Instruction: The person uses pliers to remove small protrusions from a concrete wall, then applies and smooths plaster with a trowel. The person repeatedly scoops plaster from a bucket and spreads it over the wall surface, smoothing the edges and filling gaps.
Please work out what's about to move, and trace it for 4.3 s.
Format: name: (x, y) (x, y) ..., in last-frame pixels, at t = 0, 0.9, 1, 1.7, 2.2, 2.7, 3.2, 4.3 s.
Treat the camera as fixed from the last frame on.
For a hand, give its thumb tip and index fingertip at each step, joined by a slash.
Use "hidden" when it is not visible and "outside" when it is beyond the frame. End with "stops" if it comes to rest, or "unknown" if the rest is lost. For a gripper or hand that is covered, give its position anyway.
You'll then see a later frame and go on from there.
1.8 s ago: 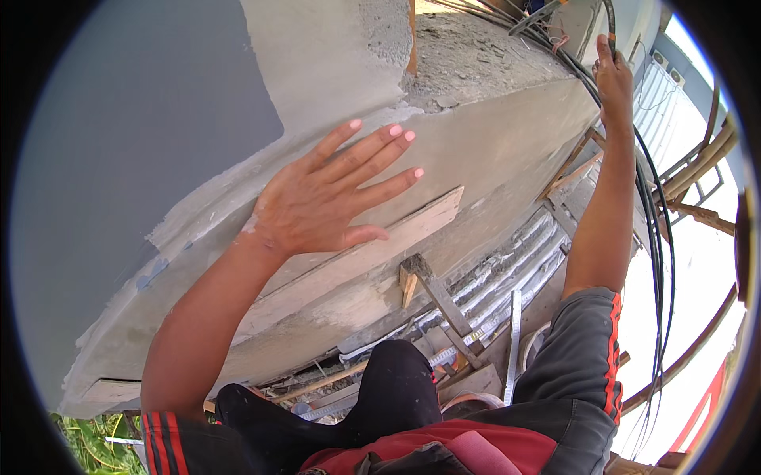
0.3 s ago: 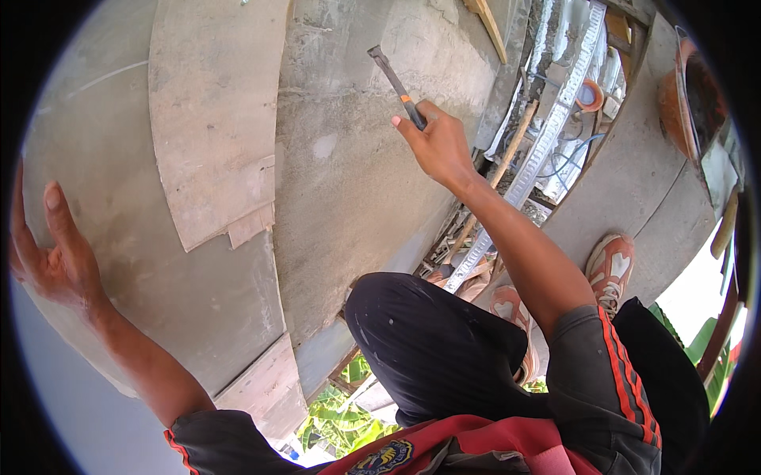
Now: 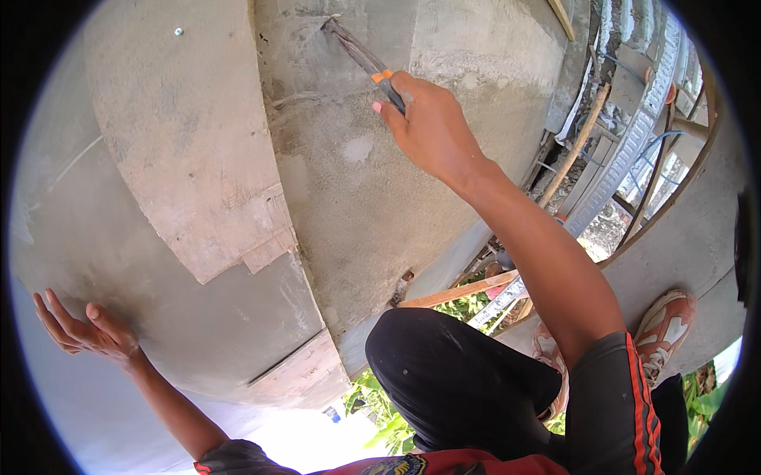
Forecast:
pliers with orange and black handles: (380, 76) (350, 178) (345, 186) (335, 197) (319, 208) (321, 204) (308, 196) (364, 182)
right hand: (378, 106)/(395, 101) (362, 218)/(365, 198) (358, 226)/(361, 206) (349, 231)/(357, 214) (326, 235)/(342, 237) (323, 227)/(351, 239) (318, 242)/(340, 235) (376, 218)/(384, 202)

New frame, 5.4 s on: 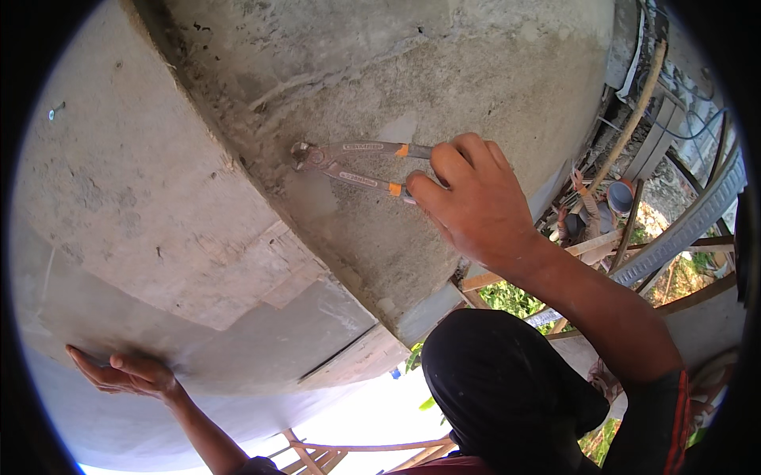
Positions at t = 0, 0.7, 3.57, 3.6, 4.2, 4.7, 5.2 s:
pliers with orange and black handles: (397, 170) (378, 186) (348, 180) (354, 185) (396, 114) (400, 121) (446, 139)
right hand: (427, 201)/(424, 193) (414, 203)/(415, 202) (352, 220)/(382, 208) (354, 221)/(384, 210) (376, 180)/(402, 157) (413, 180)/(435, 158) (472, 188)/(476, 169)

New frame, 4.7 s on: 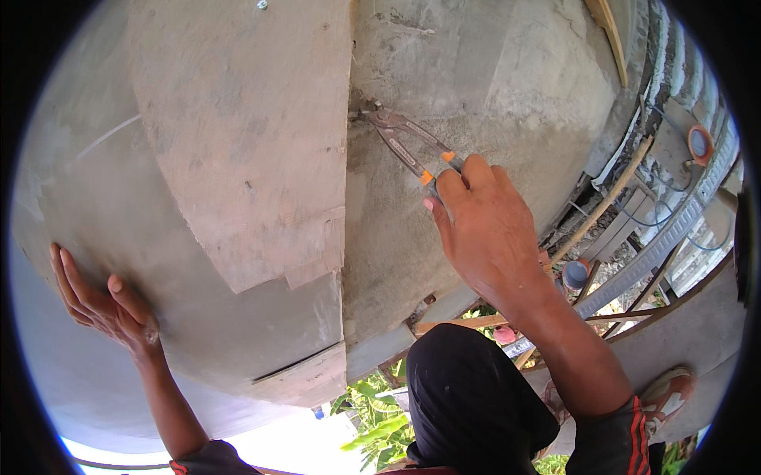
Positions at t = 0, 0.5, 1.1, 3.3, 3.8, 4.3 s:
pliers with orange and black handles: (436, 167) (462, 187) (438, 147) (414, 192) (415, 180) (487, 193)
right hand: (435, 209)/(452, 199) (471, 224)/(478, 211) (459, 194)/(463, 185) (397, 193)/(401, 208) (392, 192)/(414, 212) (482, 203)/(500, 198)

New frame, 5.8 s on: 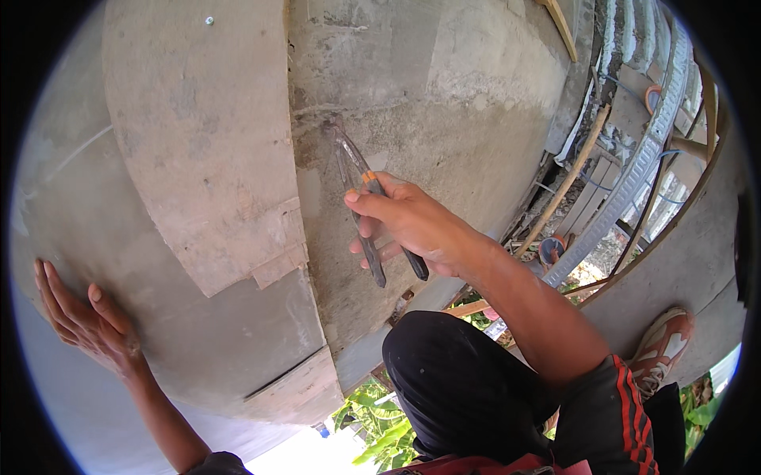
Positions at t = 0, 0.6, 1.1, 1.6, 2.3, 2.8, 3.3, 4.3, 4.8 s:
pliers with orange and black handles: (365, 190) (339, 181) (351, 175) (439, 161) (344, 182) (341, 174) (413, 154) (353, 181) (369, 184)
right hand: (346, 196)/(356, 208) (310, 187)/(323, 206) (330, 183)/(346, 203) (419, 166)/(432, 176) (317, 184)/(331, 209) (315, 173)/(332, 199) (401, 170)/(413, 164) (355, 189)/(361, 176) (346, 179)/(356, 173)

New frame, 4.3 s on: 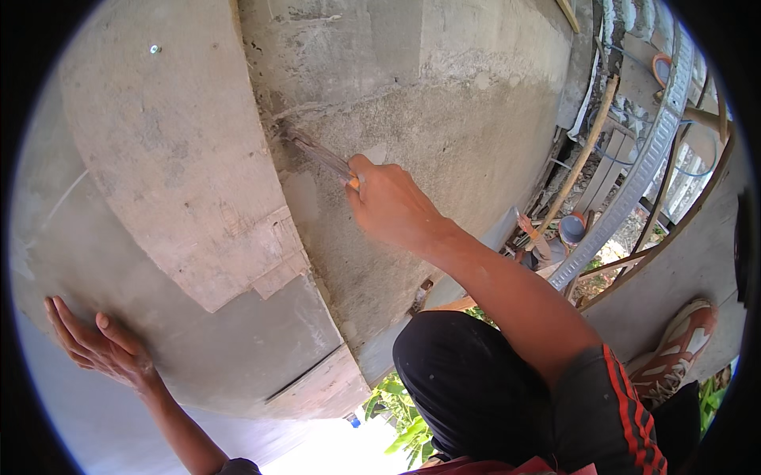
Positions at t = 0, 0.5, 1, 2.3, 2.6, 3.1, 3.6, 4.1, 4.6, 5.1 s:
pliers with orange and black handles: (351, 179) (366, 182) (351, 182) (523, 172) (568, 192) (577, 187) (579, 188) (580, 188) (576, 187) (582, 194)
right hand: (353, 187)/(359, 173) (340, 179)/(351, 171) (347, 192)/(356, 175) (502, 173)/(503, 173) (542, 197)/(549, 188) (552, 189)/(558, 186) (553, 188)/(557, 187) (555, 188)/(558, 186) (551, 190)/(556, 188) (555, 195)/(560, 192)

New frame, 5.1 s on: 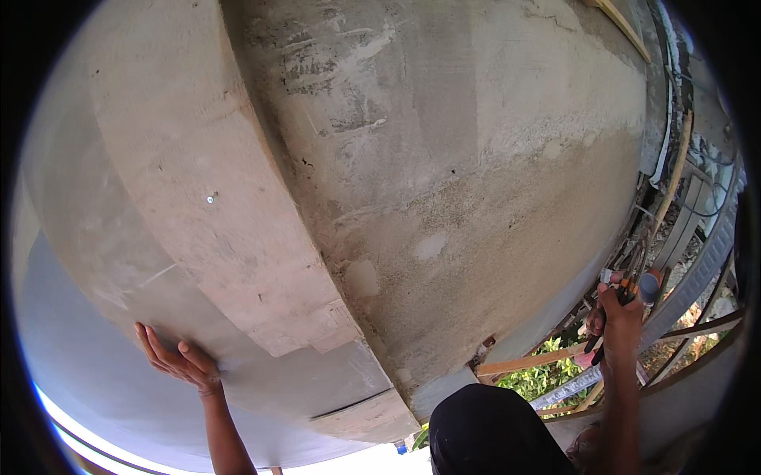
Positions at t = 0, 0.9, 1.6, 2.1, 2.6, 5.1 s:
left hand: (180, 343)/(145, 326) (206, 328)/(166, 308) (208, 316)/(168, 302) (205, 306)/(173, 294) (172, 335)/(148, 310) (169, 348)/(144, 332)

